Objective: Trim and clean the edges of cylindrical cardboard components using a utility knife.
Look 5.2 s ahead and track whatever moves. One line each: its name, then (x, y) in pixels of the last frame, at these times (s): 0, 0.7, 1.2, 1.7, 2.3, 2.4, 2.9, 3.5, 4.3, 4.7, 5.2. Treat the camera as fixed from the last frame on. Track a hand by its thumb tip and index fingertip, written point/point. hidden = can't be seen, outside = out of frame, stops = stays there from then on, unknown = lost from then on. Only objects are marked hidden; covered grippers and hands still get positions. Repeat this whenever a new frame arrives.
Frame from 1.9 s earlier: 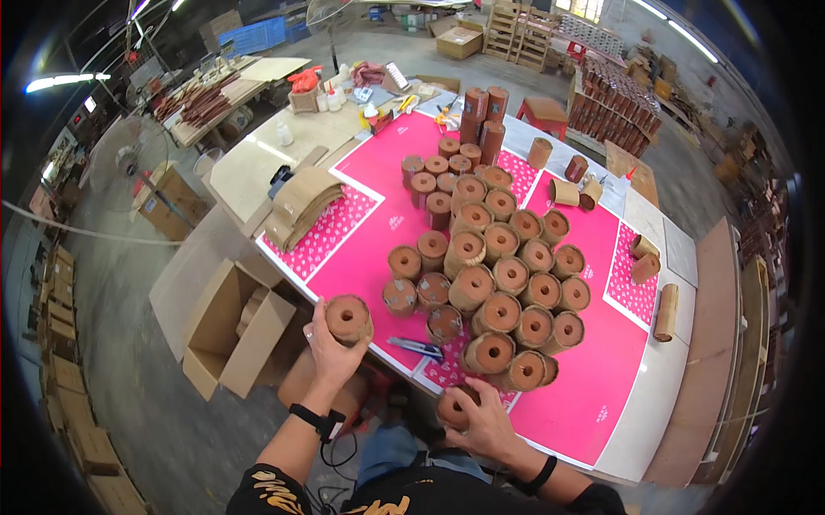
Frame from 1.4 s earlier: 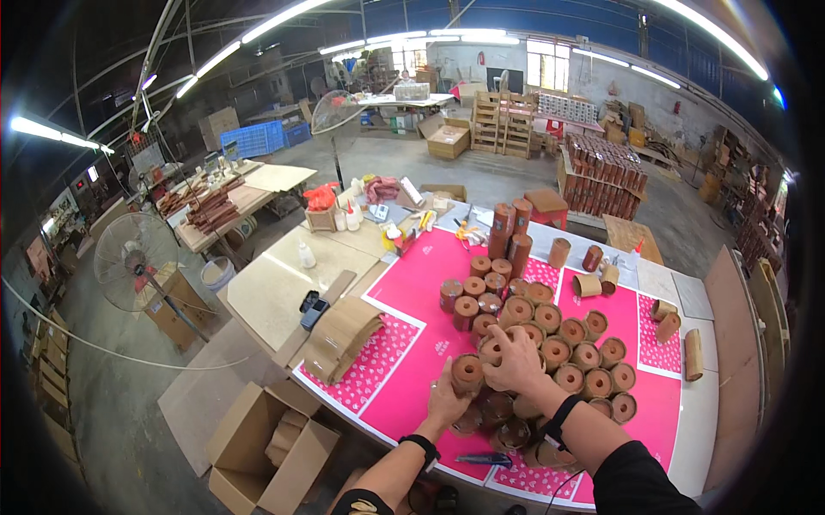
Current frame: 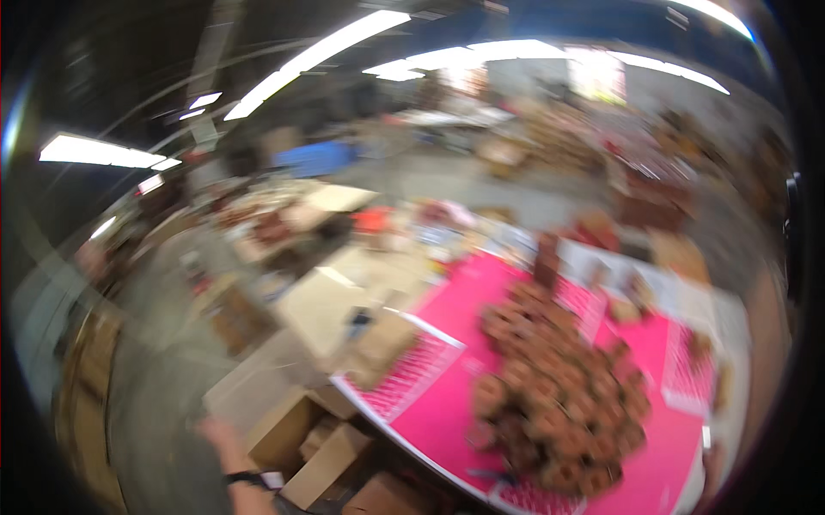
paper-wrapped brown cylinder: (722, 376) (721, 376) (713, 397) (703, 409) (534, 401) (511, 400) (519, 409) stops
paper-wrapped brown cylinder: (721, 400) (711, 406) (701, 429) (690, 446) (481, 434) (461, 422) (482, 424) stops
paper-wrapped brown cylinder: (699, 342) (699, 342) (699, 342) (699, 342) (699, 342) (699, 342) (699, 342) (695, 345) (668, 390) (614, 497) (666, 503)
paper-wrapped brown cylinder: (697, 358) (697, 358) (697, 358) (697, 358) (697, 358) (697, 358) (697, 358) (692, 371) (685, 378) (613, 498) outside
left hand: (206, 422)/(216, 420) outside/(573, 510) (617, 504)/(609, 489) (677, 482)/(666, 429) (489, 462)/(465, 427) (479, 448)/(451, 417) (476, 454)/(452, 417) (433, 514)/(411, 487) outside/(510, 497) outside/(625, 491) outside/(628, 499)
right hand: (700, 426)/(706, 425) (710, 390)/(725, 385) (702, 411)/(711, 412) (681, 468)/(672, 436) (531, 432)/(543, 370) (511, 425)/(516, 376) (523, 438)/(529, 403) (687, 358)/(703, 333) (679, 397)/(675, 377) (621, 511)/(612, 494) outside/(679, 487)

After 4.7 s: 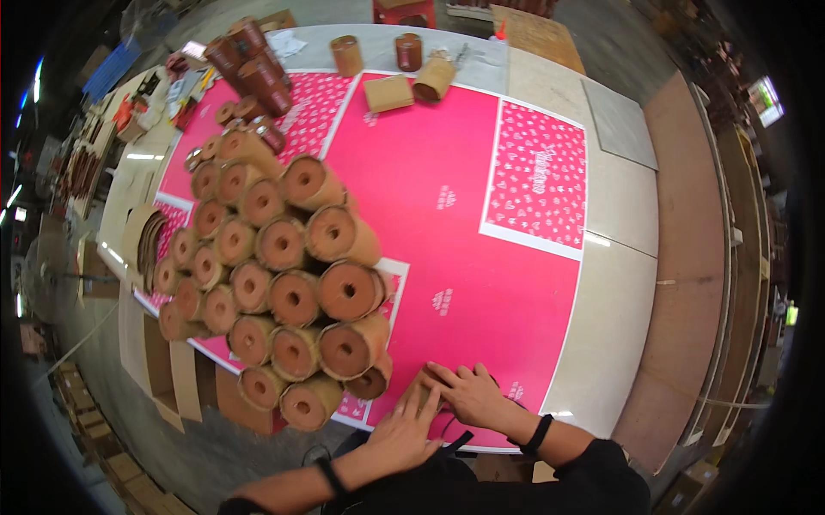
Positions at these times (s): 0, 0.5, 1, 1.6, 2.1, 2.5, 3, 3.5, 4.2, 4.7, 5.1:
blue utility knife: (245, 363) (245, 363) (245, 363) (245, 363) (245, 363) (245, 363) (245, 363) (245, 363) (192, 357) (183, 312) (180, 312)
paper-wrapped brown cylinder: (436, 380) (509, 421) (233, 339) (239, 332) stops
paper-wrapped brown cylinder: (415, 397) (429, 457) (216, 414) (199, 342) (198, 342) (191, 361) (195, 361) (185, 330) stops
paper-wrapped brown cylinder: (433, 79) (433, 79) (433, 79) (433, 79) (482, 74) (470, 101) (426, 291) (223, 415) (293, 370) (257, 376) (257, 376)
left hand: (437, 440)/(433, 388) (423, 468)/(424, 417) (243, 428)/(199, 397) (230, 361)/(171, 325) (207, 371)/(169, 334) (196, 389)/(156, 362) (221, 366)/(185, 353) (228, 342)/(203, 325) (215, 366)/(207, 360) (208, 338)/(195, 328) (287, 395)/(287, 385)
right hand: (452, 402)/(428, 377) (496, 437)/(531, 399) (246, 355)/(207, 330) (494, 149)/(503, 122) (471, 79)/(478, 62) (456, 115)/(461, 100) (493, 319)/(476, 266) (240, 412)/(247, 398) (293, 374)/(324, 362) (410, 255)/(421, 216) (383, 33)/(394, 17)

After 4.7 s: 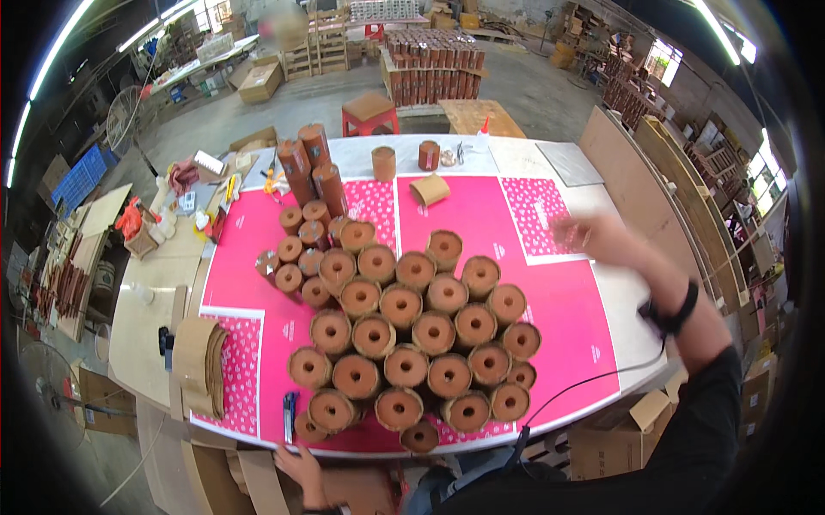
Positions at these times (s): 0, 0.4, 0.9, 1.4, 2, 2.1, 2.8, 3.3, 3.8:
paper-wrapped brown cylinder: (383, 164) (383, 164) (391, 165) (450, 197) (448, 445) (418, 450) (372, 446) hidden hidden
left hand: (305, 447)/(285, 442) (419, 463)/(409, 458) (420, 472)/(400, 469) (433, 446)/(425, 444) outside outside outside unknown
right hand: (560, 239)/(549, 228) (421, 144)/(422, 130) (393, 171)/(393, 166) (459, 182)/(463, 179) (473, 430)/(483, 423) (435, 437)/(441, 431) (343, 498)/(338, 489) unknown

